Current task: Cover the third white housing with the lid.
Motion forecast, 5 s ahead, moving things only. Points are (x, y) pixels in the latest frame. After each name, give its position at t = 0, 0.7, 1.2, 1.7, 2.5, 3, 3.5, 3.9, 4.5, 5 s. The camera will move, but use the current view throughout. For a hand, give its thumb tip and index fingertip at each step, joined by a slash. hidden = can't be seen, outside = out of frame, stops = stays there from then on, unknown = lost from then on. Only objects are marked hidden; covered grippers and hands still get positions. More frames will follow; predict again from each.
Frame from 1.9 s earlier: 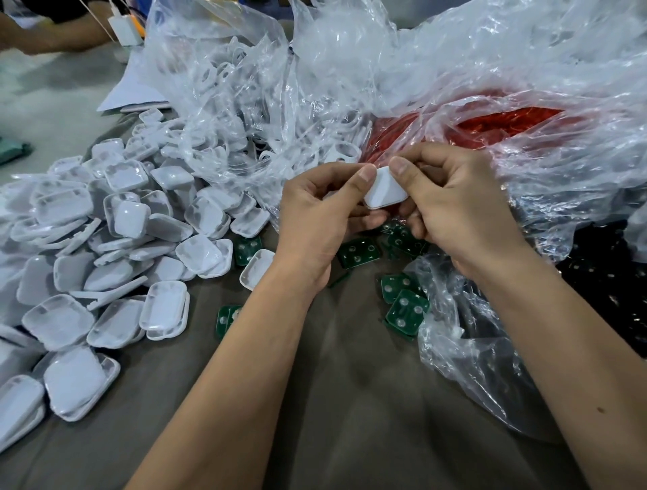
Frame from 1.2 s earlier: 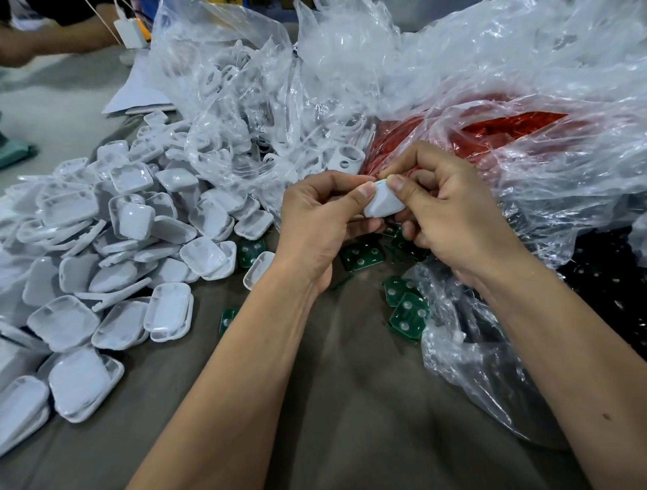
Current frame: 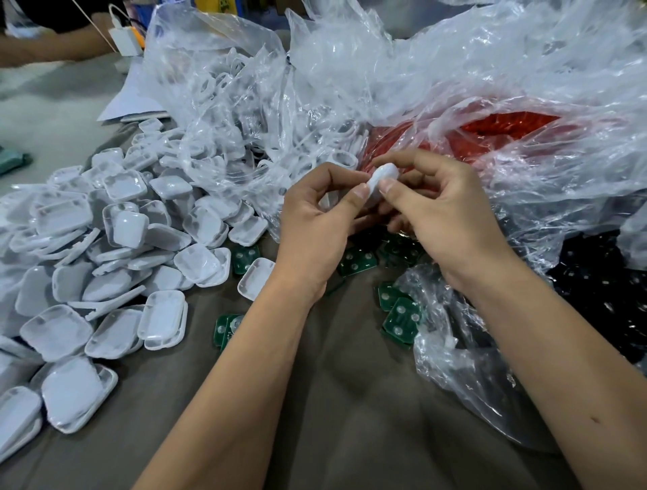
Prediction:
white key-fob housing with lid and red-rimmed black button: (380, 183) (375, 184) (372, 194) (372, 186) (375, 178) (363, 176) (370, 179) (375, 186) (365, 198) (374, 196)
left hand: (362, 192)/(366, 192) (367, 190)/(366, 183) (360, 200)/(360, 198) (361, 194)/(361, 192) (361, 190)/(360, 180) (349, 181)/(346, 158) (353, 181)/(368, 190) (356, 183)/(374, 194) (353, 190)/(359, 190) (356, 188)/(363, 189)
right hand: (381, 180)/(373, 163) (376, 189)/(377, 165) (373, 199)/(375, 184) (374, 192)/(376, 168) (373, 185)/(378, 168) (402, 164)/(386, 157) (387, 158)/(371, 189) (385, 157)/(364, 215) (371, 183)/(358, 200) (379, 176)/(371, 193)

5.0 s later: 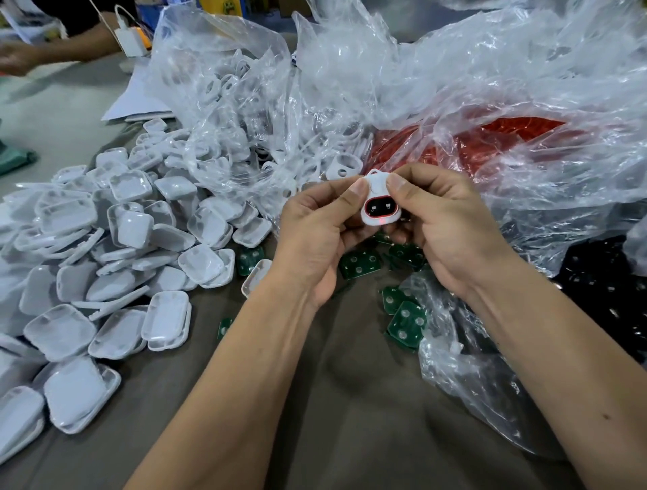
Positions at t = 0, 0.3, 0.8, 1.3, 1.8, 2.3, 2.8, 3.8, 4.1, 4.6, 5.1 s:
white key-fob housing with lid and red-rimmed black button: (379, 199) (390, 170) (385, 191) (397, 195) (394, 189) (378, 182) (381, 186) (382, 178) (387, 186) (374, 178) (373, 178)
left hand: (362, 190)/(369, 192) (376, 193)/(375, 186) (375, 208)/(370, 200) (367, 186)/(382, 200) (380, 198)/(379, 178) (354, 174)/(367, 192) (370, 187)/(367, 181) (372, 193)/(362, 202) (383, 191)/(374, 178) (369, 186)/(369, 163) (370, 185)/(360, 178)
right hand: (385, 179)/(377, 195) (404, 164)/(394, 162) (392, 173)/(386, 178) (402, 165)/(402, 181) (401, 164)/(396, 180) (379, 179)/(369, 175) (382, 184)/(383, 172) (392, 190)/(388, 173) (386, 205)/(390, 185) (380, 192)/(389, 168) (376, 187)/(384, 162)

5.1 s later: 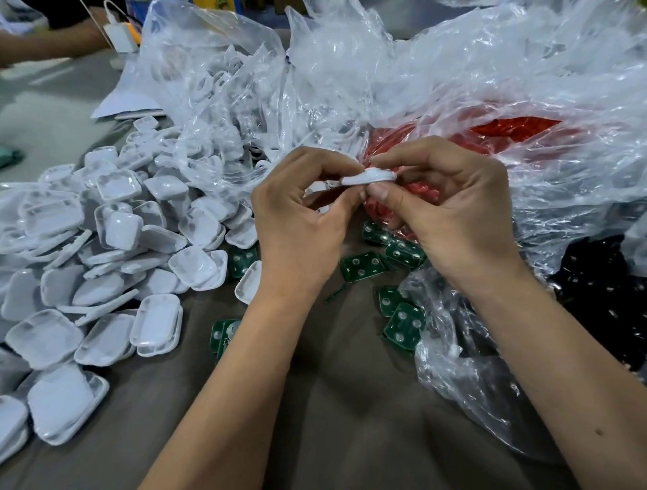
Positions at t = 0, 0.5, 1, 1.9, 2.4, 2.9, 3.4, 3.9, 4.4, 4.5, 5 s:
white key-fob housing with lid and red-rimmed black button: (368, 178) (370, 178) (363, 189) (373, 173) (375, 180) (373, 186) (371, 190) (356, 174) (372, 188) (375, 190) (369, 197)
left hand: (365, 185)/(355, 177) (371, 192)/(362, 176) (367, 198)/(358, 191) (364, 188)/(359, 172) (368, 181)/(362, 174) (359, 184)/(353, 171) (361, 187)/(355, 179) (344, 180)/(346, 161) (363, 188)/(359, 179) (364, 189)/(366, 183) (363, 190)/(363, 187)
right hand: (371, 186)/(380, 161) (374, 179)/(381, 165) (371, 189)/(378, 184) (379, 175)/(393, 166) (383, 173)/(396, 176) (372, 185)/(379, 180) (371, 187)/(382, 186) (384, 199)/(385, 146) (376, 180)/(376, 189) (383, 182)/(381, 191) (376, 185)/(378, 197)

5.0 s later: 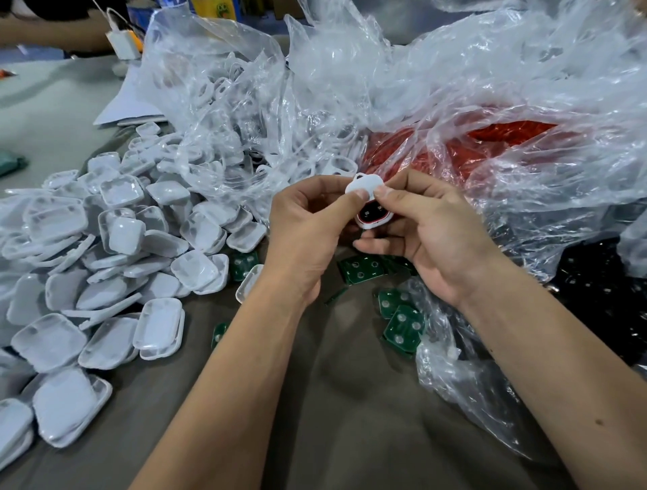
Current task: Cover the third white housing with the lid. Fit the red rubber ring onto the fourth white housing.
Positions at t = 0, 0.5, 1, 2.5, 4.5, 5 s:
white key-fob housing with lid and red-rimmed black button: (368, 201) (375, 202) (373, 203) (367, 204) outside hidden
left hand: (362, 194)/(362, 191) (353, 196)/(364, 198) (355, 194)/(366, 200) (360, 200)/(363, 196) outside outside
right hand: (375, 189)/(377, 201) (387, 182)/(377, 194) (384, 185)/(373, 199) (381, 188)/(374, 197) outside outside

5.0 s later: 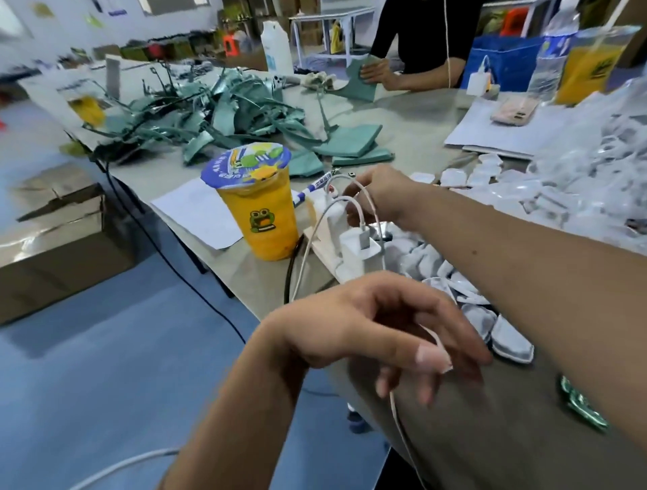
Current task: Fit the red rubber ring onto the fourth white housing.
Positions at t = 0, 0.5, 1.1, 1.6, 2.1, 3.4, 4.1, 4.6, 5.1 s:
left hand: (443, 356)/(478, 344) (562, 314)/(570, 309) outside outside/(642, 266) outside outside outside outside outside
right hand: (360, 212)/(350, 208) (536, 217)/(526, 219) outside outside outside outside outside outside outside

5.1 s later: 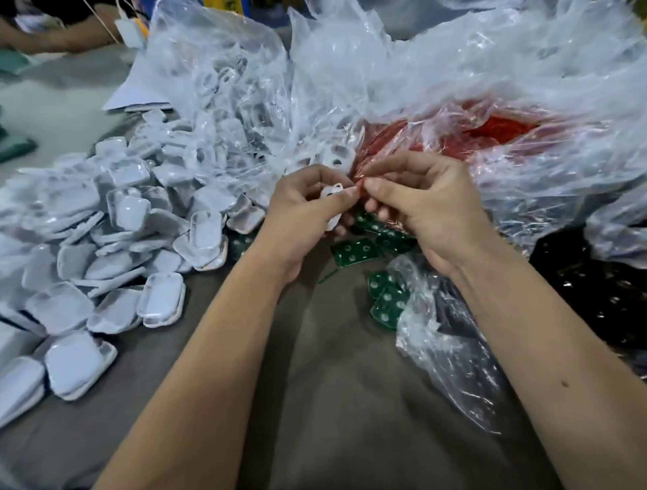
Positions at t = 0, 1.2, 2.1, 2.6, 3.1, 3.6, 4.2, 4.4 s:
white housing shell with holes: (333, 204) (322, 188) (339, 194) (336, 199) (334, 198) (329, 187) (326, 183) (324, 183)
red rubber ring: (361, 185) (358, 176) (368, 182) (369, 180) (367, 168) (381, 169) (377, 173) (376, 173)
left hand: (354, 193)/(349, 194) (343, 178)/(349, 167) (359, 174)/(359, 172) (358, 173)/(364, 180) (354, 172)/(355, 174) (366, 178)/(360, 175) stops
right hand: (368, 190)/(367, 179) (376, 169)/(376, 156) (375, 173)/(369, 172) (383, 159)/(374, 173) (360, 177)/(361, 164) (384, 164)/(371, 160) (379, 167)/(362, 167) (372, 166)/(362, 167)

